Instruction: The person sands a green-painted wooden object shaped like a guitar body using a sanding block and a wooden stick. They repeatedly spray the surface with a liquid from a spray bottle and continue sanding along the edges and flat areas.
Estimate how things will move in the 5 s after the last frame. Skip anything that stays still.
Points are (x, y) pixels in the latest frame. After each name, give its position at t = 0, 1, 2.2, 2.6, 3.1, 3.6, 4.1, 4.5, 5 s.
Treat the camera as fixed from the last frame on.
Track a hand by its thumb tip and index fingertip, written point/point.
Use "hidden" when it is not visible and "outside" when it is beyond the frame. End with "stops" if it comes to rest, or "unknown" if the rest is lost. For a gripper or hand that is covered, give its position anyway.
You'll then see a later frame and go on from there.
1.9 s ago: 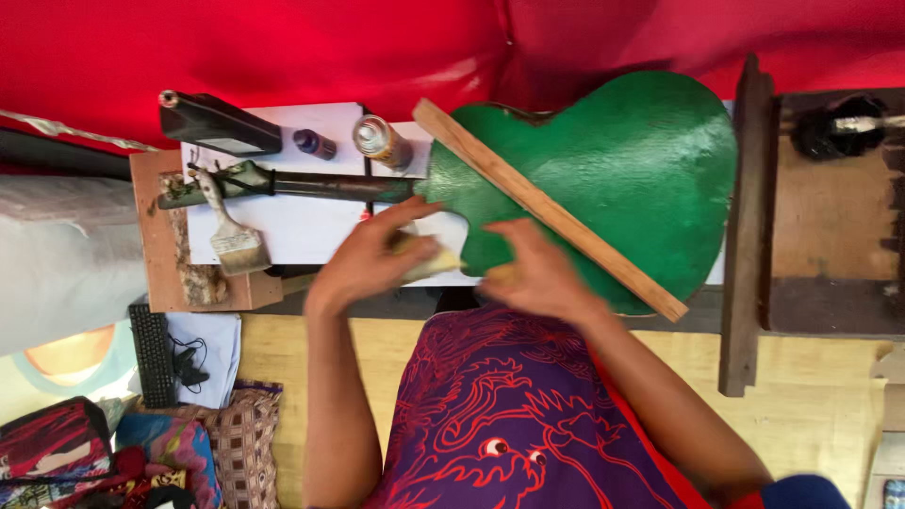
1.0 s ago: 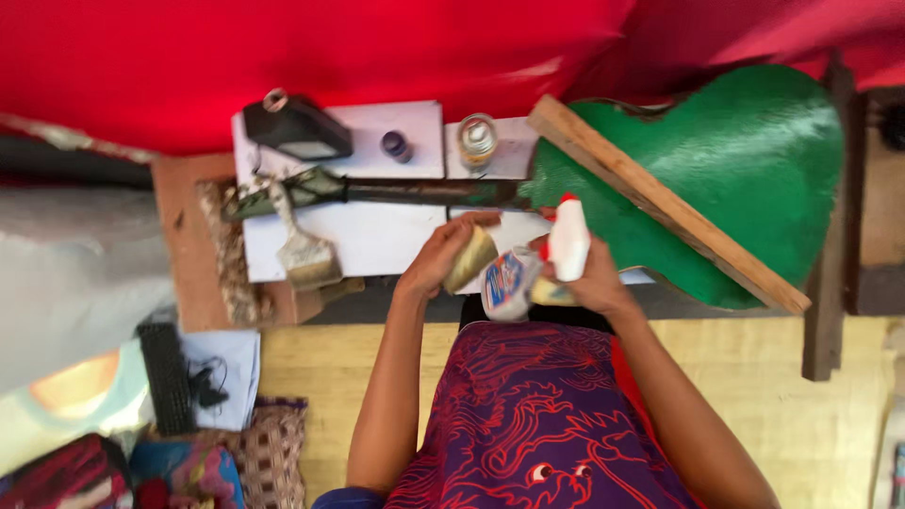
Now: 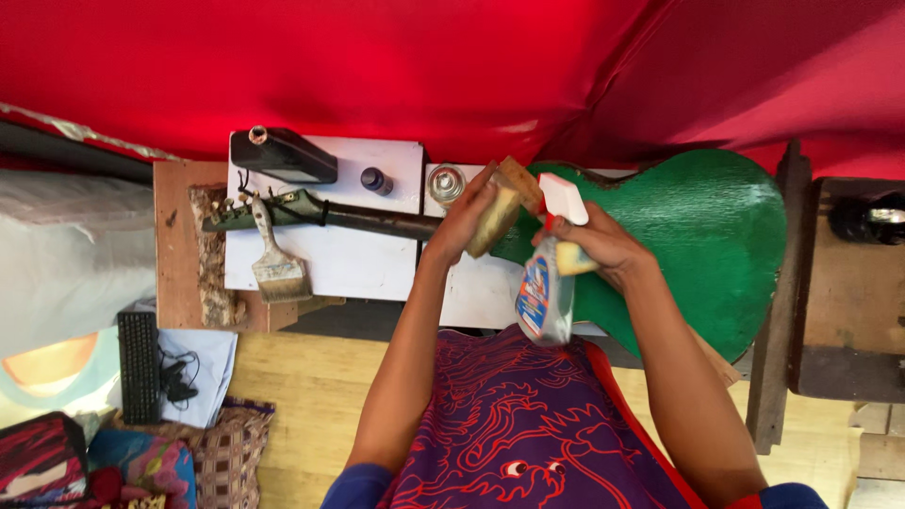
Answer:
spray bottle with white and red trigger: (550, 269) (592, 345) (730, 437) (767, 467) (735, 494) (652, 429) (473, 287) (469, 281) (439, 268)
flat yellowish sanding pad: (493, 221) (508, 260) (601, 359) (620, 378) (619, 370) (543, 336) (419, 305) (421, 303) (448, 273)
small thick yellow sponge: (573, 257) (624, 354) (714, 421) (740, 448) (721, 494) (637, 443) (470, 305) (487, 309) (506, 314)
left hand: (493, 182)/(495, 162) (520, 229)/(522, 209) (625, 355)/(608, 282) (645, 377)/(638, 306) (641, 394)/(632, 329) (555, 331)/(545, 283) (416, 287)/(402, 265) (422, 282)/(417, 261) (453, 266)/(444, 233)
right hand: (549, 217)/(545, 211) (617, 302)/(617, 279) (668, 372)/(651, 351) (694, 403)/(676, 389) (688, 427)/(675, 416) (609, 402)/(625, 343) (457, 290)/(476, 246) (453, 300)/(473, 251) (506, 291)/(505, 281)

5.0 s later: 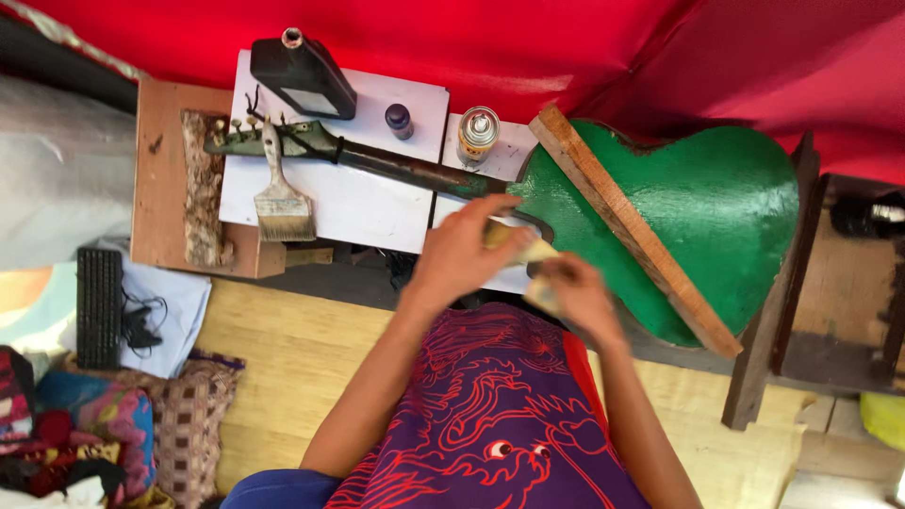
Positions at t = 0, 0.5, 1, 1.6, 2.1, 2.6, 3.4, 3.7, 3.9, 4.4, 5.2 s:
long wooden stick: (635, 232) (612, 219) (638, 221) (646, 219) (638, 216) (626, 213) (640, 227) (635, 227) (637, 226) (670, 207) (686, 210)
spray bottle with white and red trigger: (489, 234) (465, 214) stops
flat yellowish sanding pad: (520, 246) (589, 251) (580, 247) (587, 243) (598, 236) (557, 184) (573, 200) (560, 203) (557, 206) (619, 260) (625, 254)
small thick yellow sponge: (543, 293) (639, 177) (546, 131) (535, 102) (574, 147) (581, 142) (677, 246) (631, 215) (689, 285) (649, 203) (720, 278)
left hand: (532, 239)/(516, 203) (598, 252)/(599, 192) (587, 246)/(604, 183) (595, 243)/(604, 191) (603, 233)/(601, 187) (595, 162)/(562, 124) (595, 190)/(575, 129) (587, 199)/(563, 130) (578, 202)/(570, 131) (634, 256)/(633, 179) (642, 245)/(635, 174)
right hand: (548, 269)/(544, 260) (631, 193)/(644, 158) (558, 123)/(541, 117) (545, 99)/(533, 96) (590, 147)/(572, 144) (599, 175)/(582, 150) (683, 255)/(681, 245) (640, 221)/(634, 213) (697, 293)/(690, 277) (658, 217)/(662, 199) (724, 295)/(727, 278)

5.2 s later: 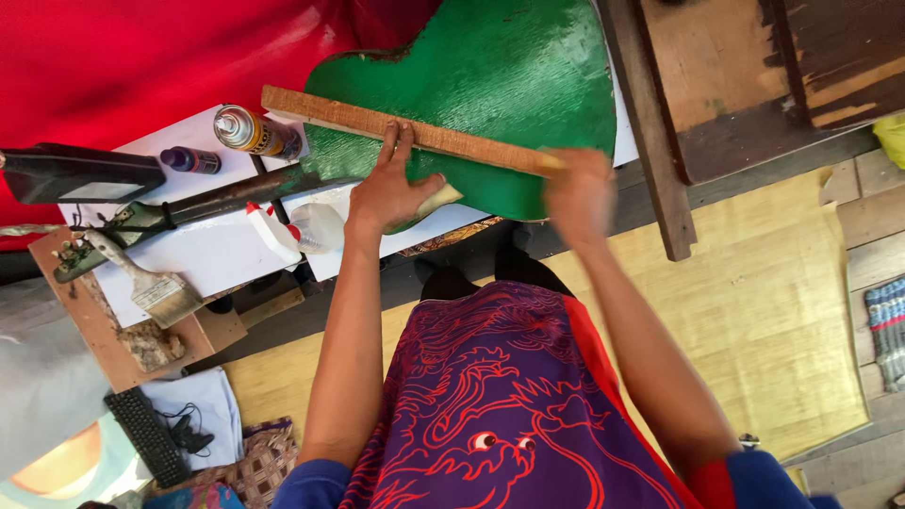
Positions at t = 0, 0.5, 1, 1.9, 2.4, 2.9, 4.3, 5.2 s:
flat yellowish sanding pad: (438, 198) (441, 199) (444, 189) (433, 222) (414, 206) stops
small thick yellow sponge: (552, 164) (637, 174) (512, 175) (542, 153) (414, 135) (443, 122) (441, 145) (540, 168)
left hand: (444, 183)/(403, 119) (442, 186)/(401, 125) (438, 176)/(394, 135) (424, 209)/(387, 189) (417, 201)/(383, 135) stops
right hand: (564, 178)/(557, 161) (628, 176)/(647, 155) (502, 189)/(507, 159) (517, 168)/(524, 152) (414, 145)/(405, 128) (436, 130)/(426, 116) (441, 153)/(440, 135) (547, 170)/(531, 166)

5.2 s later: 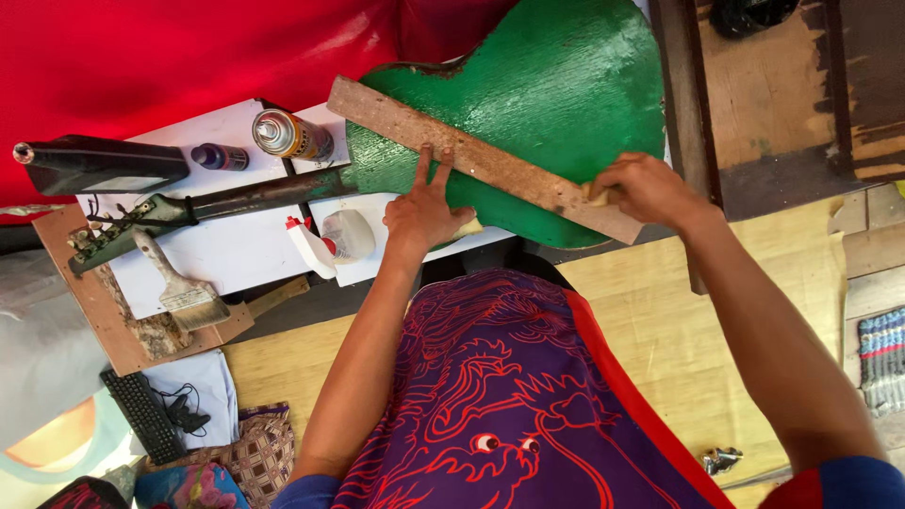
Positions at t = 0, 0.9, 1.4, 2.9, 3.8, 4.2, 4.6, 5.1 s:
flat yellowish sanding pad: (467, 226) (459, 220) (525, 250) (551, 195) (616, 226) (576, 231) (651, 203) (597, 69)
small thick yellow sponge: (594, 194) (596, 217) (558, 216) (573, 146) stops
left hand: (471, 217)/(444, 149) (474, 207)/(435, 146) (545, 241)/(527, 180) (506, 201)/(510, 141) (509, 203)/(511, 146) (507, 202)/(506, 144) (512, 200)/(510, 141) (520, 196)/(518, 143)
right hand: (604, 198)/(588, 193) (609, 233)/(602, 228) (583, 230)/(567, 217) (541, 204)/(562, 185) (604, 228)/(612, 225) (577, 232)/(582, 228) (649, 205)/(678, 196) (594, 96)/(629, 39)

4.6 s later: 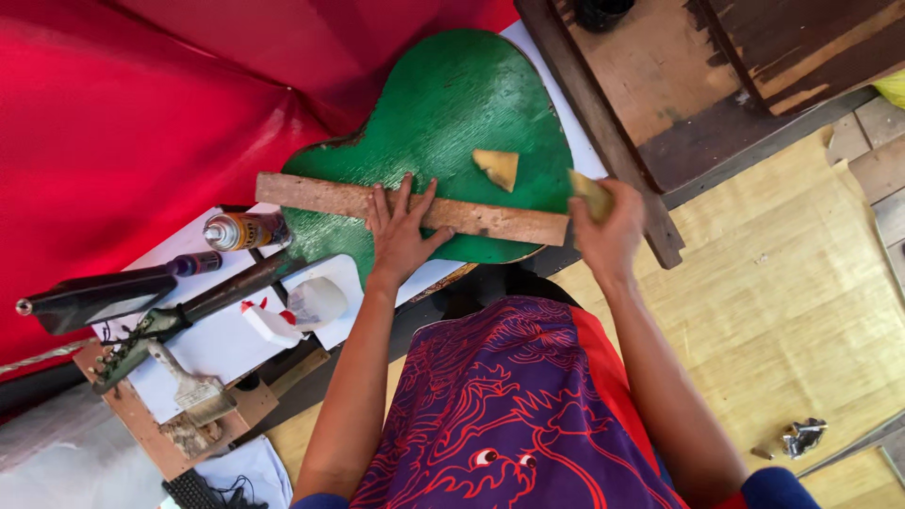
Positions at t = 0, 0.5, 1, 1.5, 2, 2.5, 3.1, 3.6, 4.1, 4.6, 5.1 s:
flat yellowish sanding pad: (590, 195) (494, 96) (511, 104) stops
small thick yellow sponge: (498, 167) (498, 167) (512, 173) (511, 223) (515, 229) (481, 235) (567, 235) (570, 242) (578, 227) (574, 241) (616, 198)
right hand: (577, 202)/(600, 186) (492, 122)/(501, 66) (505, 190)/(511, 161) (509, 226)/(502, 215) (503, 239)/(512, 229) (484, 247)/(485, 236) (563, 241)/(571, 232) (566, 245)/(568, 236) (576, 235)/(586, 225) (572, 248)/(575, 242) (592, 210)/(609, 196)

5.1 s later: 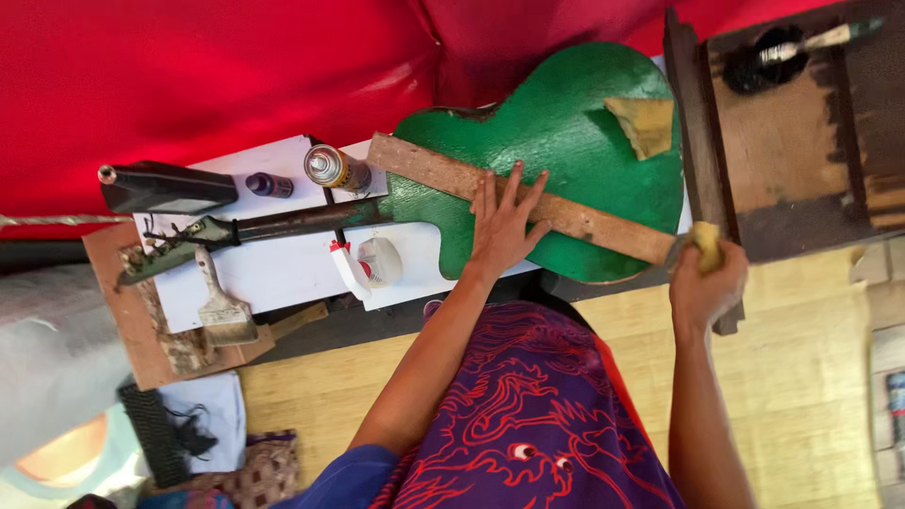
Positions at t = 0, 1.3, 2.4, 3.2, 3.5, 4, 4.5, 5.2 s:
long wooden stick: (520, 199) (503, 194) (638, 175) (555, 215) (502, 194) (487, 187) (478, 189) (474, 180)
small thick yellow sponge: (706, 245) hidden (732, 197) (668, 319) (608, 315) (614, 303) (492, 194) (526, 220)
left hand: (551, 224)/(545, 175) (466, 196)/(415, 153) (597, 254)/(575, 211) (525, 240)/(551, 200) (469, 208)/(494, 175) (466, 197)/(494, 168) (475, 141)/(476, 113) (468, 142)/(463, 106)
right hand: (688, 248)/(711, 241) (528, 235)/(550, 192) (760, 175)/(771, 109) (691, 284)/(684, 268) (609, 278)/(602, 272) (606, 277)/(636, 269) (493, 202)/(492, 195) (530, 217)/(522, 208)

